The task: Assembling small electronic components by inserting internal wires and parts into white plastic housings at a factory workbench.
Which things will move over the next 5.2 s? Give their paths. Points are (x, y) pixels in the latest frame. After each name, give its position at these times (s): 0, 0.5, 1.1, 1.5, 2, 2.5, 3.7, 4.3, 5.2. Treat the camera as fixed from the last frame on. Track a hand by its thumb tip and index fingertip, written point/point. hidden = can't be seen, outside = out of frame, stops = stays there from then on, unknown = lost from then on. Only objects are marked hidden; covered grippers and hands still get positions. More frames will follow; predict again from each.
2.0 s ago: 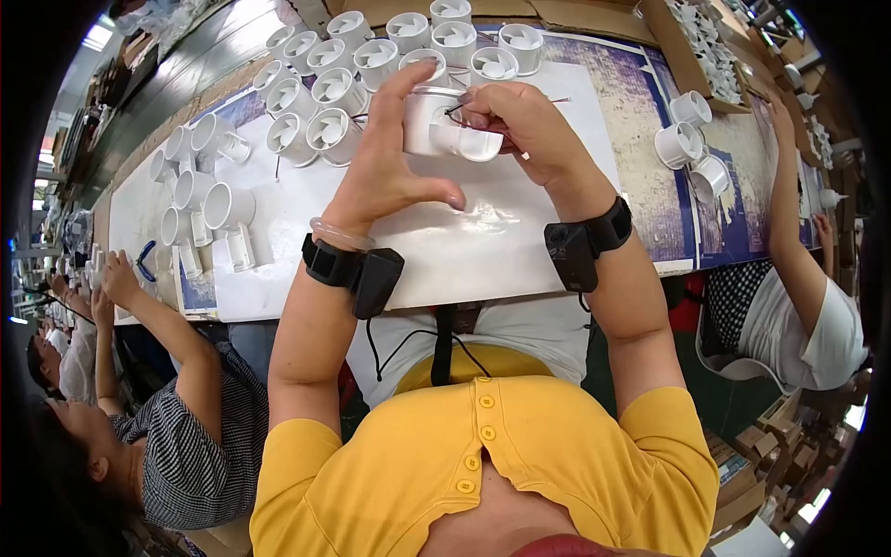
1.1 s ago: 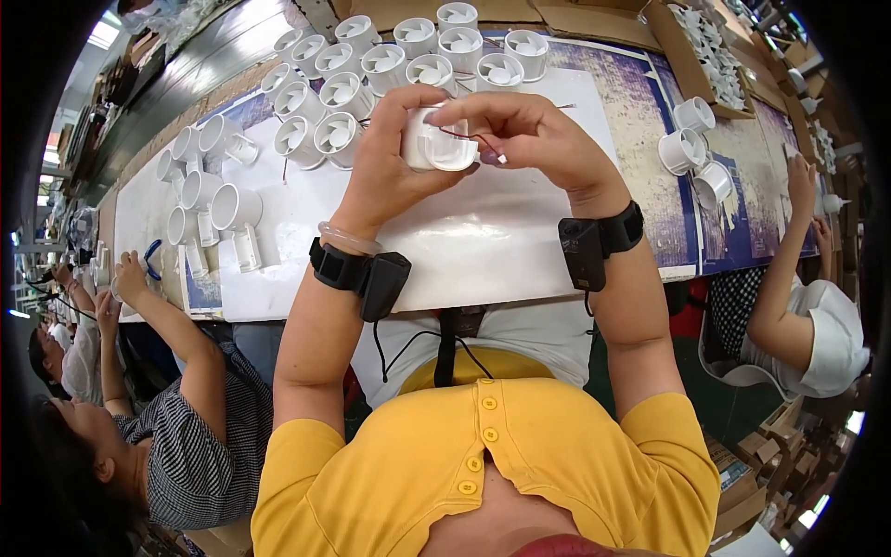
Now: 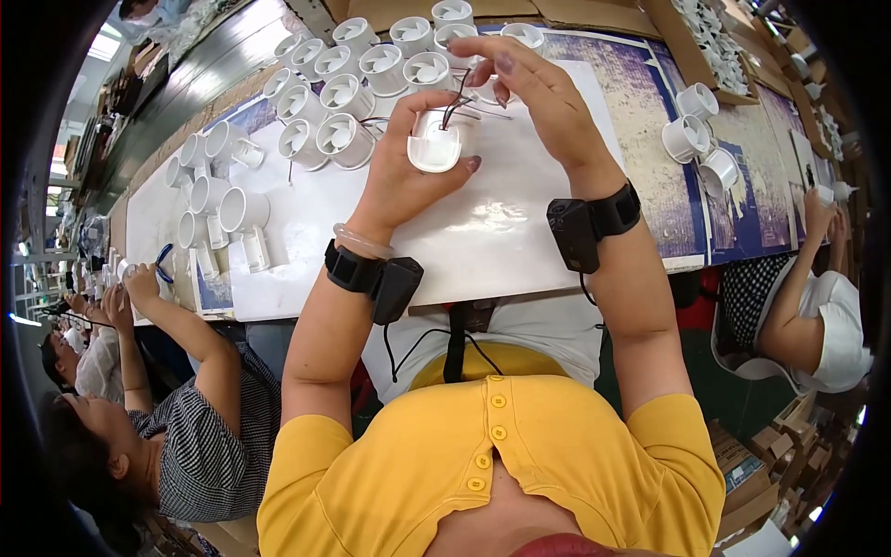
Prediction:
white fan housing with handle: (437, 139) (452, 146) (457, 141) (456, 146) (412, 111) (463, 121) (443, 122) (479, 99) (484, 104)
left hand: (474, 167)/(449, 103) (484, 172)/(454, 106) (501, 169)/(420, 73) (481, 163)/(420, 73) (467, 133)/(396, 66) (484, 161)/(441, 78) (385, 96)/(428, 81) (473, 112)/(443, 66) (495, 141)/(448, 80)
right hand: (496, 58)/(467, 56) (454, 101)/(442, 89) (465, 77)/(437, 93) (450, 85)/(429, 113) (458, 70)/(423, 81) (490, 75)/(462, 76) (479, 66)/(450, 89) (521, 51)/(490, 56) (552, 48)/(495, 67)

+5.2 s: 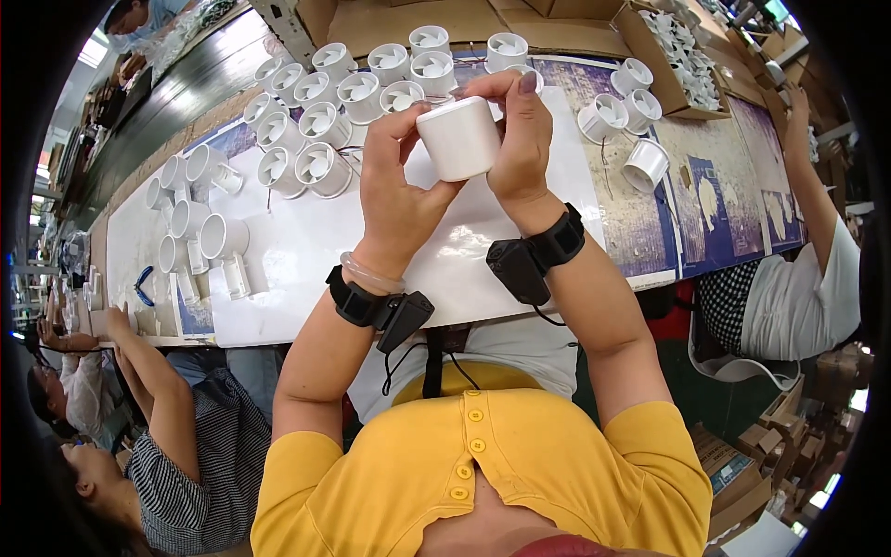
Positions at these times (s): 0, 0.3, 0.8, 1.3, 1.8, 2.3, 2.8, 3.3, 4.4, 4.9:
white fan housing with handle: (458, 138) (445, 130) (453, 133) (461, 134) (460, 135) (345, 129) (150, 238) stops
white fan housing with handle: (224, 238) (224, 238) (224, 238) (224, 238) (224, 238) (224, 238) (224, 238) (224, 238) (311, 233) (363, 239)
white fan module with wires: (645, 164) (645, 164) (645, 164) (645, 164) (645, 164) (645, 164) (645, 164) (645, 164) (613, 161) (475, 182)
white fan module with wires: (601, 118) (601, 118) (601, 118) (601, 118) (601, 118) (601, 118) (601, 118) (601, 118) (578, 127) (392, 153)
white fan module with wires: (640, 110) (640, 110) (640, 110) (640, 110) (640, 110) (640, 110) (640, 110) (640, 110) (605, 94) (449, 113)
left hand: (469, 170)/(424, 112) (451, 159)/(414, 107) (456, 166)/(425, 111) (463, 169)/(431, 113) (448, 167)/(383, 94) (324, 182)/(305, 144) (151, 249)/(139, 254) (224, 242)/(194, 221) (328, 256)/(294, 208) (378, 268)/(351, 208)
right hand: (525, 80)/(470, 99) (499, 88)/(446, 96) (503, 76)/(450, 88) (496, 72)/(455, 93) (476, 91)/(455, 100) (544, 92)/(490, 59) (505, 80)/(468, 69) (457, 91)/(437, 91) (587, 134)/(600, 64) (436, 149)/(439, 68)

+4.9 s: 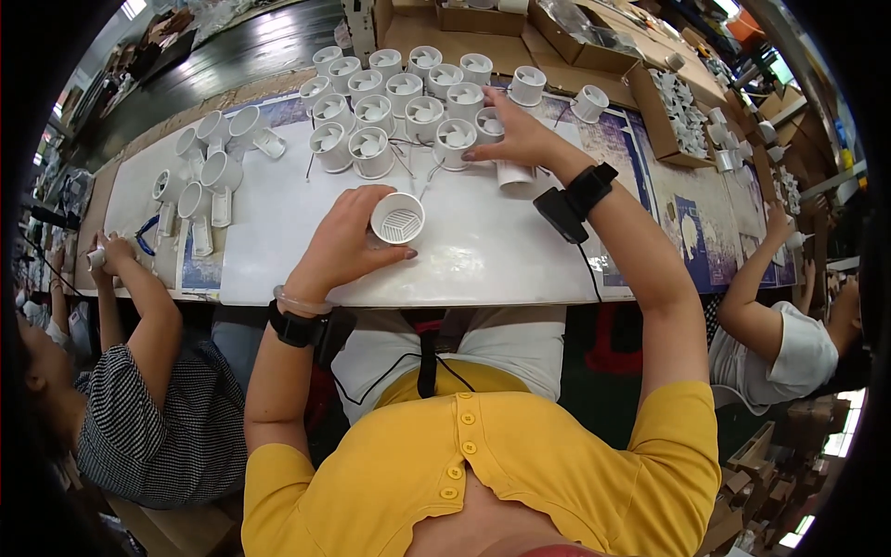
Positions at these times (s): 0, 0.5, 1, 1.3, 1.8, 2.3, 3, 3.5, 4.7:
white fan housing with handle: (397, 219) (356, 180) (391, 207) (444, 205) (402, 161) (426, 141) (411, 129) (409, 128) (424, 128)
white fan module with wires: (517, 177) (507, 165) (507, 165) (507, 165) (570, 109) (565, 106) (518, 121) (513, 127) (482, 163)
white fan module with wires: (455, 141) (423, 101) stops
white fan module with wires: (490, 127) (466, 117) stops
white fan module with wires: (590, 102) (561, 105) (533, 109) (492, 99) stops
left hand: (405, 248)/(390, 190) (378, 203)/(354, 161) (410, 241)/(395, 190) (453, 241)/(448, 184) (437, 200)/(423, 149) (442, 174)/(414, 107) (418, 165)/(382, 99) (413, 163)/(375, 101) (416, 158)/(390, 107)
right hand: (469, 157)/(480, 91) (535, 81)/(551, 55) (530, 117)/(541, 94) (512, 132)/(521, 118) (574, 99)/(539, 85) (587, 94)/(532, 74) (546, 106)/(494, 88) (531, 119)/(492, 89) (487, 185)/(470, 120)

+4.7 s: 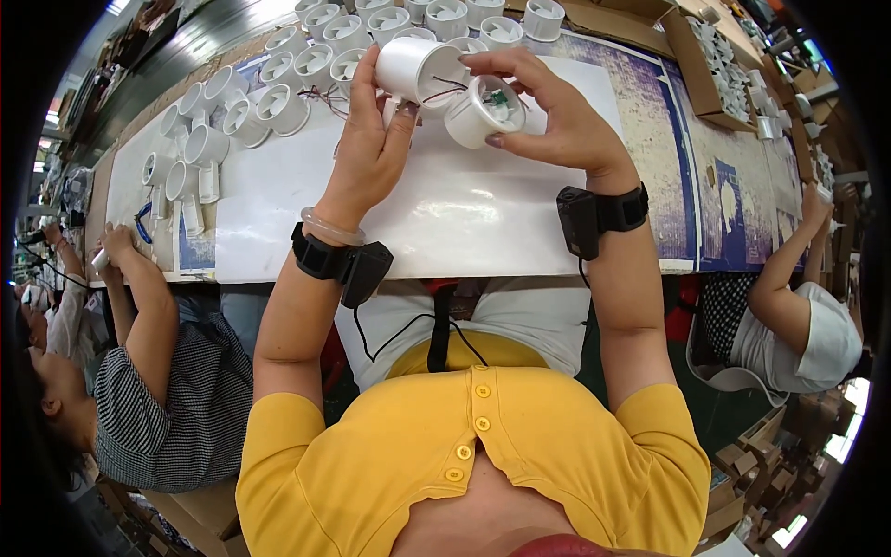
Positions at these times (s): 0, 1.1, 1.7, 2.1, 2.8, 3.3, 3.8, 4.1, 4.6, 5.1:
white fan housing with handle: (418, 72) (421, 78) (424, 81) (422, 78) (433, 87) (434, 88) (437, 86) (438, 89) (431, 81) (413, 71)
white fan module with wires: (483, 113) (461, 145) (453, 146) (452, 146) (456, 157) (459, 160) (460, 154) (465, 153) (457, 140) (448, 132)
left hand: (412, 107)/(377, 51) (415, 112)/(387, 63) (417, 115)/(395, 59) (420, 117)/(398, 56) (423, 124)/(411, 58) (425, 126)/(416, 62) (426, 122)/(415, 62) (424, 120)/(415, 62) (418, 113)/(402, 56) (400, 104)/(373, 45)
right hand: (498, 137)/(473, 59) (452, 118)/(444, 105) (448, 122)/(443, 104) (457, 107)/(452, 97) (449, 117)/(446, 107) (454, 127)/(451, 115) (454, 126)/(454, 117) (452, 131)/(451, 120) (450, 121)/(451, 105) (461, 107)/(451, 81)

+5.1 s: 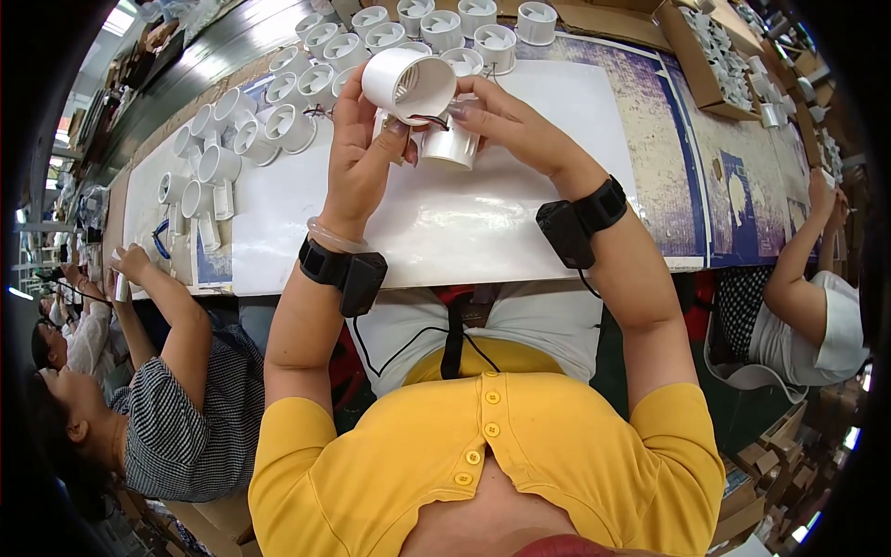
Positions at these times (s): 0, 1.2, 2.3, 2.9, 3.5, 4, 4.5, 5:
white fan housing with handle: (408, 86) (450, 139) (440, 145) (440, 140) (445, 150) (442, 140) (443, 147) (476, 129)
white fan module with wires: (450, 142) (473, 111) (443, 112) (442, 109) (446, 115) (445, 115) (441, 125) (484, 90)
left hand: (397, 119)/(368, 63) (435, 164)/(424, 126) (424, 164)/(419, 160) (421, 167)/(415, 167) (420, 178)/(412, 171) (432, 162)/(427, 157) (424, 179)/(419, 174) (439, 73)/(469, 79)
right hand: (457, 118)/(447, 92) (470, 134)/(442, 92) (439, 131)/(414, 96) (439, 127)/(413, 97) (440, 128)/(411, 104) (440, 131)/(410, 108) (446, 148)/(411, 120) (490, 118)/(449, 78)

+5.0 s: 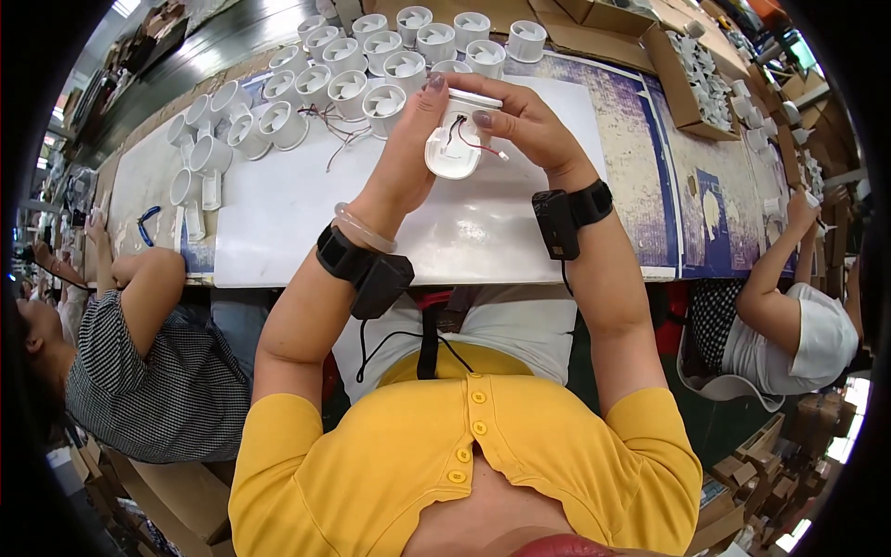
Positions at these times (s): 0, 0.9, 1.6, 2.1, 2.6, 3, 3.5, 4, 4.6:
white fan housing with handle: (459, 136) (440, 145) (421, 113) (462, 141) (472, 140) (477, 152) (468, 140) (467, 144) (472, 156)
left hand: (429, 81)/(457, 90) (435, 91)/(456, 92) (432, 92)/(425, 71) (445, 99)/(447, 86) (489, 177)/(470, 94) (489, 177)/(484, 108) (479, 171)/(488, 115) (469, 160)/(480, 109) (483, 189)/(480, 118)
right hand: (474, 126)/(438, 87) (456, 99)/(427, 89) (462, 123)/(459, 112) (480, 108)/(487, 96) (483, 112)/(487, 94) (487, 101)/(489, 80) (490, 83)/(497, 80) (483, 122)/(506, 147) (509, 93)/(518, 125)

